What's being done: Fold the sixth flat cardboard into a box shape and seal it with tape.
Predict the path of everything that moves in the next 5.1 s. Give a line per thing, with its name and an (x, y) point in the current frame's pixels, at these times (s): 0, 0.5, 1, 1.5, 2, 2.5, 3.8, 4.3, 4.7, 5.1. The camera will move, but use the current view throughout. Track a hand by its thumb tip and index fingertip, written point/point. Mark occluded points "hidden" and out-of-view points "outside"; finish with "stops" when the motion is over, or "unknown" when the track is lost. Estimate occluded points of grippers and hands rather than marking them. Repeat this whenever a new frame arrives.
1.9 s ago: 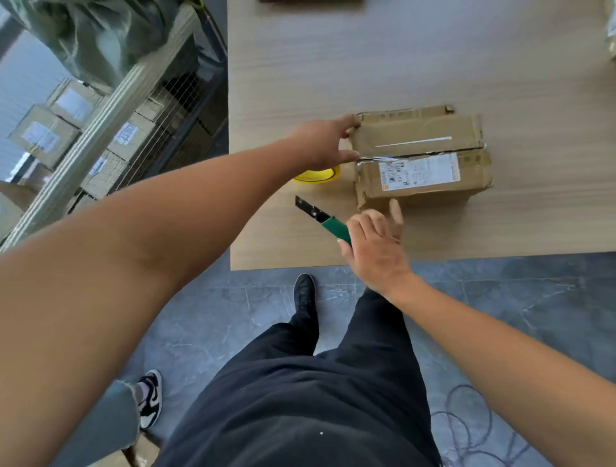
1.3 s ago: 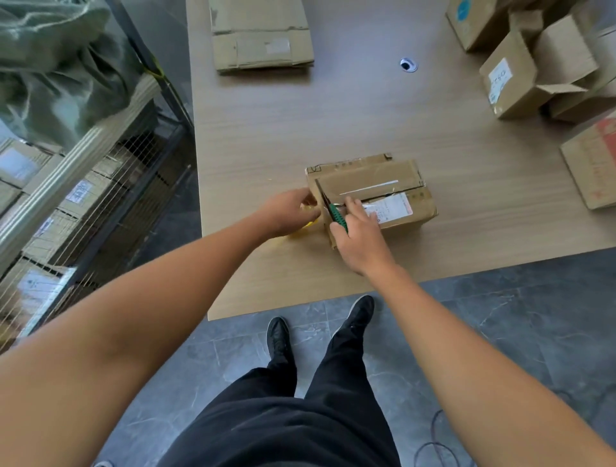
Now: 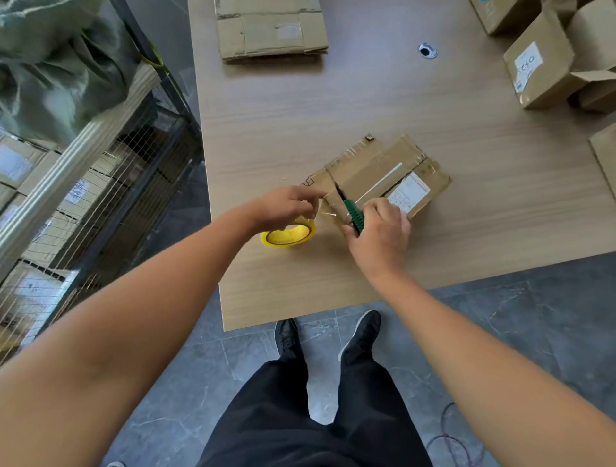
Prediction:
small cardboard box with white shipping label: (385, 183) (372, 195) (379, 189) (379, 189) (379, 189) (379, 189) (368, 193) (377, 193) stops
yellow tape roll: (288, 231) (321, 312) (421, 327) (404, 230) (319, 155) (323, 149) hidden (340, 191) (432, 255) (386, 320)
green utility knife: (350, 207) (385, 231) (521, 252) (464, 157) (470, 127) (434, 128) (349, 187) (397, 134) (452, 228) (570, 225)
left hand: (310, 213)/(313, 216) (337, 278)/(344, 285) (456, 287)/(474, 304) (431, 196)/(433, 198) (364, 143)/(353, 152) (356, 135)/(333, 143) (310, 147)/(306, 150) (348, 160)/(367, 159) (440, 243)/(445, 233) (432, 289)/(422, 286)
right hand: (347, 229)/(363, 215) (379, 256)/(394, 234) (468, 285)/(480, 289) (438, 177)/(451, 188) (436, 142)/(441, 148) (413, 139)/(416, 146) (343, 176)/(353, 186) (365, 166)/(375, 164) (445, 243)/(457, 251) (517, 239)/(529, 243)

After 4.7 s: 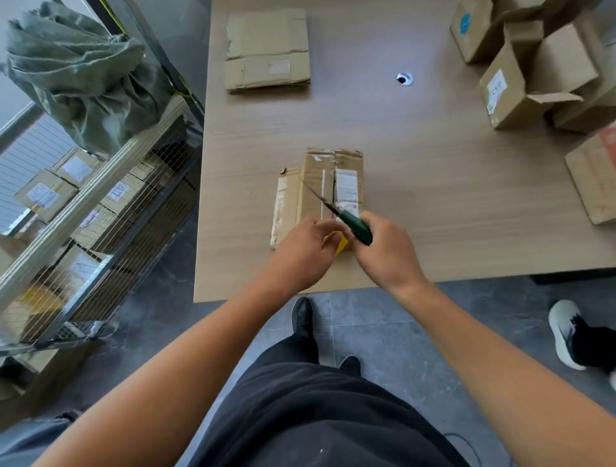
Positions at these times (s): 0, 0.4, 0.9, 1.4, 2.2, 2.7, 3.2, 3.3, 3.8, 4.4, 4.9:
small cardboard box with white shipping label: (325, 191) (325, 191) (325, 191) (329, 187) (327, 190) (326, 189) (326, 189) (326, 189) (336, 193) (339, 174) (335, 180)
yellow tape roll: (335, 241) (286, 287) (265, 240) (253, 234) (234, 223) (211, 252) stops
green utility knife: (346, 219) (447, 220) (380, 217) (321, 225) (316, 254) (265, 247) (272, 243) stops
left hand: (339, 231)/(349, 225) (323, 265)/(323, 265) (296, 230)/(289, 231) (306, 224)/(302, 222) (265, 229)/(259, 230) (225, 274)/(237, 248) (234, 227)/(231, 208) (255, 203)/(248, 184) (323, 145)/(319, 141) (326, 177)/(305, 167) (340, 204)/(308, 187)
right hand: (343, 231)/(353, 238) (411, 233)/(416, 236) (364, 224)/(366, 231) (313, 223)/(320, 236) (308, 253)/(323, 271) (266, 263)/(278, 253) (270, 246)/(278, 223) (297, 218)/(309, 197) (339, 145)/(346, 132) (374, 168)/(381, 160) (344, 201)/(372, 180)

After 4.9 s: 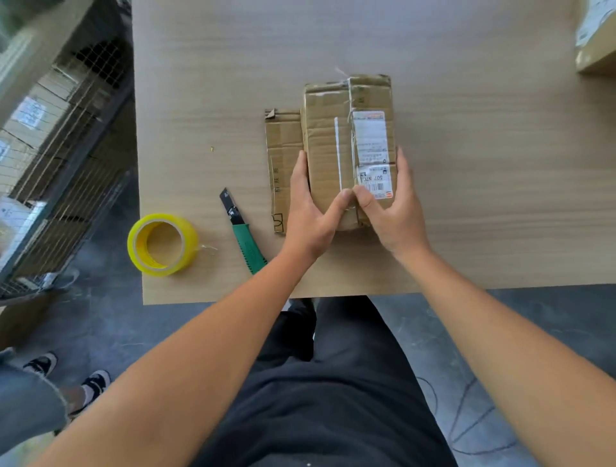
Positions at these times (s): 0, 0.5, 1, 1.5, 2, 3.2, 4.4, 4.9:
small cardboard box with white shipping label: (345, 152) (345, 156) (443, 204) (403, 195) (416, 176) (397, 184) (386, 160) (384, 149)
left hand: (349, 191)/(301, 154) (333, 171)/(303, 148) (388, 169)/(388, 152) (343, 205)/(336, 219) (365, 154)/(343, 149) (351, 200)/(301, 191) (349, 169)/(313, 129) (308, 130)/(323, 131)
right hand: (355, 186)/(397, 150) (357, 179)/(394, 151) (596, 168)/(507, 149) (475, 233)/(490, 213) (449, 156)/(493, 100) (475, 183)/(463, 184) (440, 157)/(444, 146) (452, 145)/(452, 143)

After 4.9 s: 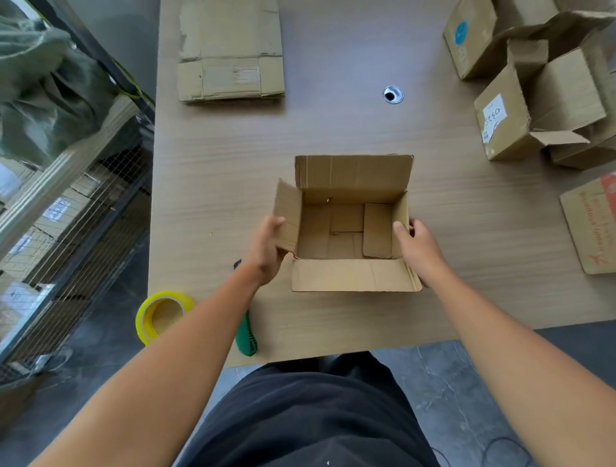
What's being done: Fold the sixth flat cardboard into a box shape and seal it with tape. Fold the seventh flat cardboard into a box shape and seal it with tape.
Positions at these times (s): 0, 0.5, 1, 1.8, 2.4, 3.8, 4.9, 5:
small cardboard box with white shipping label: (348, 226) (358, 226) (518, 234) (549, 220) stops
plain brown cardboard box with ribbed flaps: (231, 48) (231, 48) (231, 48) (231, 48) (232, 45) (388, 232) (349, 244) (351, 246)
left hand: (285, 220)/(298, 218) (299, 226)/(300, 212) (451, 190)/(437, 179) (424, 152)/(404, 132) (212, 70)/(178, 72) (321, 241)/(329, 239) (319, 248)/(287, 203) (313, 245)/(303, 218)
right hand: (399, 222)/(402, 218) (402, 228)/(406, 225) (556, 286)/(571, 290) (497, 172)/(500, 142) (262, 74)/(280, 61) (471, 186)/(464, 158) (383, 251)/(415, 210) (384, 245)/(419, 201)

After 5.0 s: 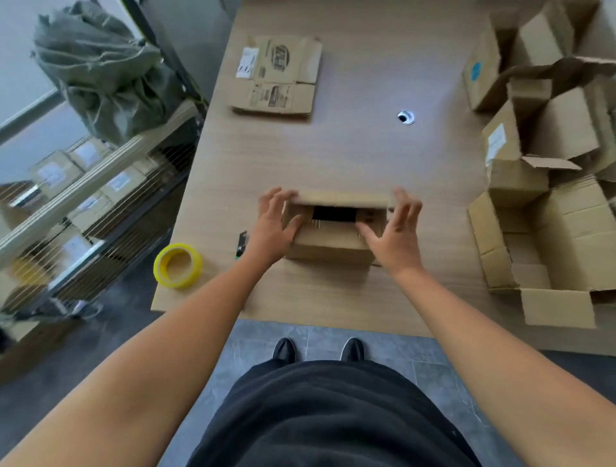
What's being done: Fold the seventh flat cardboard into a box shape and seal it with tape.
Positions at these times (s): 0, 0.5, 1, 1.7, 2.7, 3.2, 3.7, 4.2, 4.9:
yellow tape roll: (178, 267) (178, 267) (180, 234) (300, 197) (317, 189) (298, 188) (258, 208) stops
green utility knife: (242, 248) (242, 248) (242, 248) (242, 248) (242, 248) (242, 248) (242, 248) (242, 248) (289, 207)
plain brown cardboard box with ribbed flaps: (335, 227) (335, 221) (329, 222) (339, 222) (342, 218) (328, 220) (324, 217) (340, 215) (336, 216)
left hand: (300, 217)/(296, 193) (274, 223)/(269, 208) (196, 248)/(188, 250) (312, 221)/(304, 211) (333, 215)/(317, 205) (319, 180)/(318, 163) (288, 199)/(283, 180) (288, 197)/(292, 179) (287, 199)/(290, 183)
right hand: (359, 226)/(392, 191) (322, 229)/(328, 200) (319, 227)/(333, 199) (327, 212)/(330, 210) (391, 205)/(393, 212) (350, 195)/(358, 169) (342, 202)/(350, 179) (220, 285)/(255, 270) (275, 215)/(285, 217)

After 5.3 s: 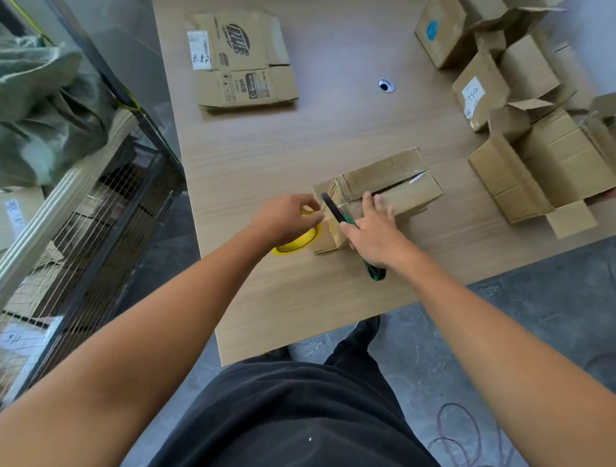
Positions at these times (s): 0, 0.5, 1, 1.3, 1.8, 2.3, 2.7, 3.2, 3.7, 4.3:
yellow tape roll: (295, 238) (294, 197) (316, 240) (333, 259) (377, 184) (330, 179) (277, 187) (288, 197) (267, 213) (259, 220)
green utility knife: (350, 231) (354, 247) (403, 196) (389, 183) (418, 118) (447, 74) (392, 138) (339, 156) (318, 189) (331, 168)
plain brown cardboard box with ribbed flaps: (380, 197) (368, 193) (361, 196) (340, 205) (344, 211) (344, 211) (344, 211) (344, 211) (344, 207) (338, 210)
left hand: (321, 211)/(318, 210) (308, 193)/(306, 194) (332, 217)/(336, 226) (355, 230)/(359, 243) (389, 140)/(398, 147) (344, 154)/(343, 153) (307, 163)/(298, 169) (307, 169)/(304, 175) (286, 187)/(280, 189) (262, 190)/(269, 193)
right hand: (341, 221)/(352, 246) (347, 240)/(358, 237) (377, 204)/(387, 200) (379, 198)/(387, 199) (394, 139)/(401, 147) (416, 90)/(424, 92) (374, 146)/(378, 153) (341, 157)/(342, 172) (324, 188)/(333, 193) (316, 170)/(333, 187)

